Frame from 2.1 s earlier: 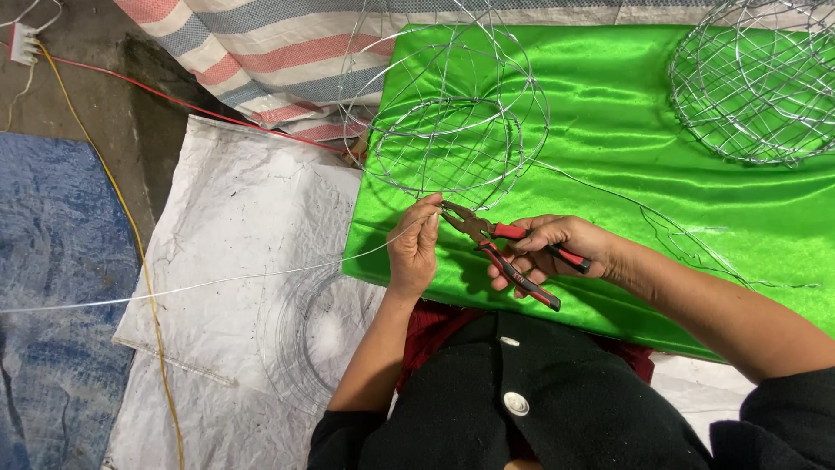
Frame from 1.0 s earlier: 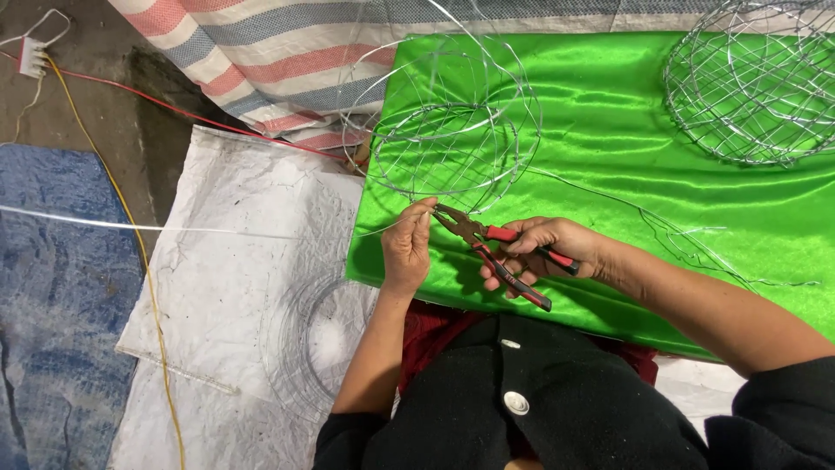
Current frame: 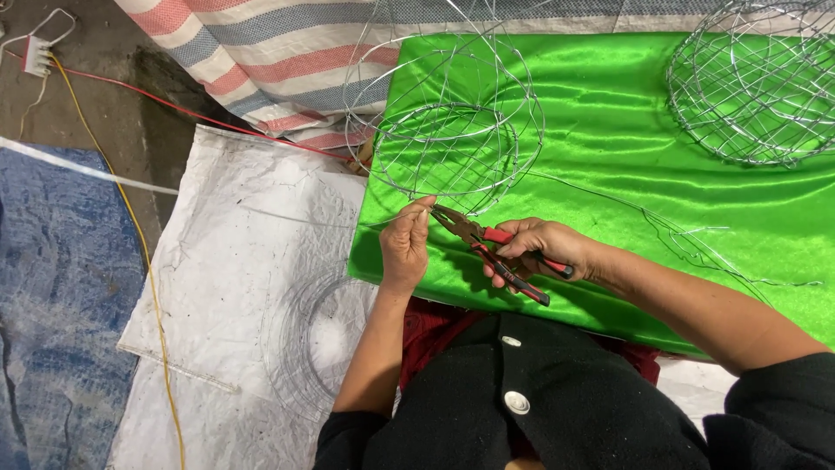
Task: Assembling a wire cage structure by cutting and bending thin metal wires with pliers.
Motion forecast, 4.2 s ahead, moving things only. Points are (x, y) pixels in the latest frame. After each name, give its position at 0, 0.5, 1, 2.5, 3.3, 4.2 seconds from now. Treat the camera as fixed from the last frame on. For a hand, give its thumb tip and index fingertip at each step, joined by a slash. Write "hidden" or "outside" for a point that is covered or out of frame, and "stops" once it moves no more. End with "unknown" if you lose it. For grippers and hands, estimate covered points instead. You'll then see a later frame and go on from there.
long silver wire strand: (215, 201) (224, 143) (223, 142) (214, 142) (206, 166) (218, 132)
left hand: (425, 212)/(434, 211) (419, 209)/(424, 214) (420, 210)/(427, 214) (419, 209)/(427, 218) (414, 213)/(422, 220) (413, 214)/(420, 222)
right hand: (502, 254)/(492, 255) (505, 261)/(498, 260) (496, 255)/(490, 255) (496, 254)/(496, 254) (490, 257)/(484, 256) (486, 258)/(489, 260)

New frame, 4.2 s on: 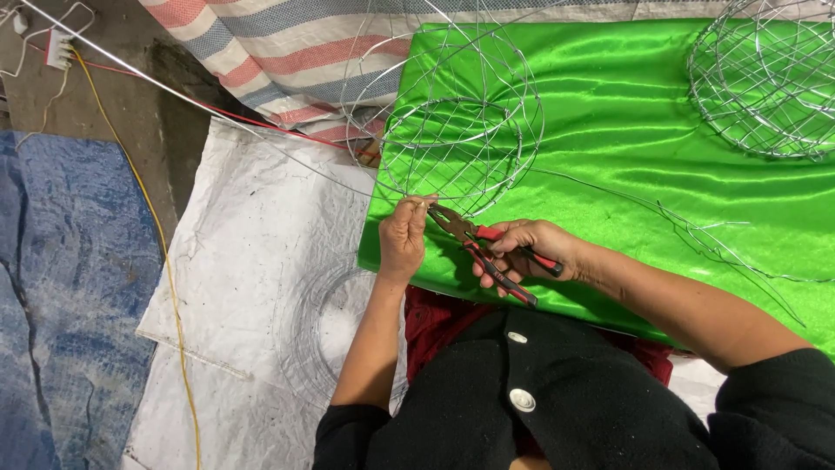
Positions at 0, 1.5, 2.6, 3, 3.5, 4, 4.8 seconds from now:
long silver wire strand: (228, 120) (224, 146) (245, 122) (233, 124) (258, 126) (246, 121) (283, 127)
right hand: (494, 249)/(497, 250) (477, 259)/(474, 258) (488, 260)/(481, 256) (486, 257)/(486, 257) (478, 259)/(475, 260) stops

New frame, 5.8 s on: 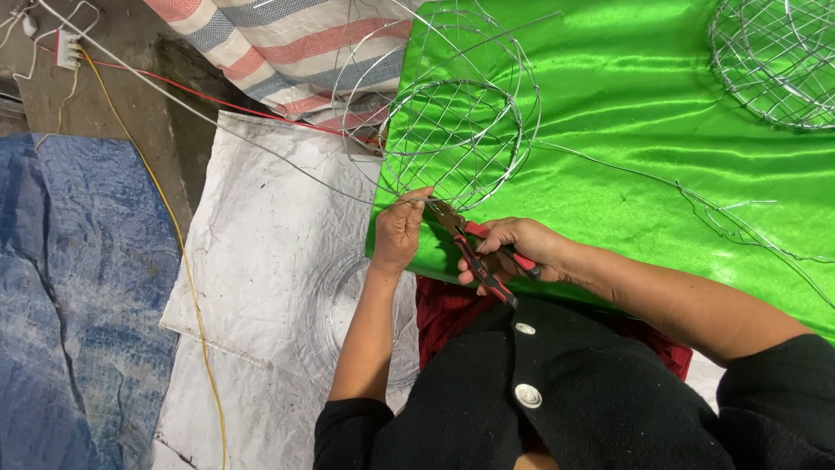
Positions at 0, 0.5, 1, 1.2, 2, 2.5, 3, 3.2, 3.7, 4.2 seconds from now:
red and black pliers: (461, 230) (462, 231) (462, 230) (461, 230) (460, 228) (460, 229) (458, 230) (460, 232) (467, 232) (478, 225)
long silver wire strand: (228, 131) (242, 178) (249, 128) (242, 130) (215, 155) (217, 144) (219, 137) (219, 136) (265, 110) (303, 86)
left hand: (420, 203)/(432, 198) (423, 205)/(434, 193) (418, 203)/(430, 197) (419, 202)/(429, 196) (416, 200)/(429, 194) (416, 200)/(428, 193) (415, 200)/(426, 193) (416, 201)/(427, 194) (421, 196)/(428, 195) (426, 180)/(432, 189)

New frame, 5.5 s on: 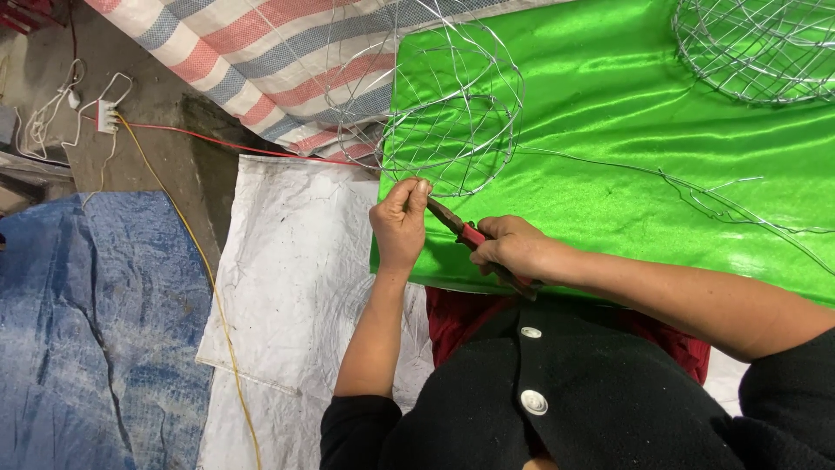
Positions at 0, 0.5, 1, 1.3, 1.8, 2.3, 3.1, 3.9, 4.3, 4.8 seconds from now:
red and black pliers: (467, 234) (473, 233) (475, 225) (477, 219) (480, 210) (482, 206) (481, 196) (511, 225) (520, 229) (506, 241)
long silver wire strand: (313, 85) (307, 92) (307, 95) (311, 102) hidden hidden hidden hidden (195, 270) (239, 301)
left hand: (423, 182)/(430, 189) (423, 184)/(431, 192) (419, 183)/(426, 192) (414, 183)/(422, 195) (415, 186)/(422, 200) (422, 197)/(425, 184) (420, 186)/(430, 183) (424, 189)/(426, 201) (428, 197)/(435, 197) (438, 213)/(441, 209)
right hand: (474, 265)/(479, 265) (482, 261)/(488, 258) (497, 254)/(495, 242) (506, 245)/(497, 229) (515, 232)/(503, 218) (519, 224)/(510, 211) (524, 212)/(510, 198) (522, 251)/(527, 250) (535, 253)/(541, 253) (522, 262)/(519, 268)

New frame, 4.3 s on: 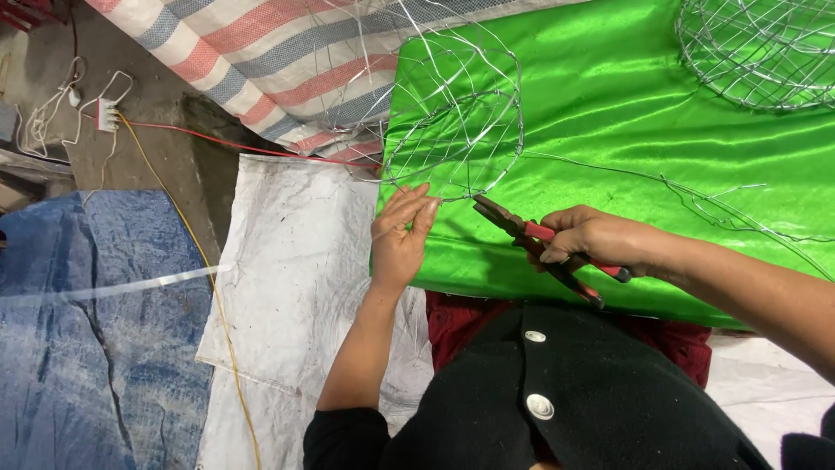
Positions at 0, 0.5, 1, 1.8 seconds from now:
red and black pliers: (526, 234) (511, 246) (486, 243) (485, 246)
partly woven wire cage: (436, 114) (443, 118) (443, 125) (447, 135)
long silver wire strand: (196, 274) (240, 305) (263, 319) (279, 363)
left hand: (432, 201)/(439, 200) (442, 216)/(445, 212) (442, 220)/(445, 221) (447, 231)/(451, 225)
right hand: (541, 258)/(546, 257) (528, 267)/(524, 273) (504, 262)/(502, 266) (504, 263)/(483, 268)

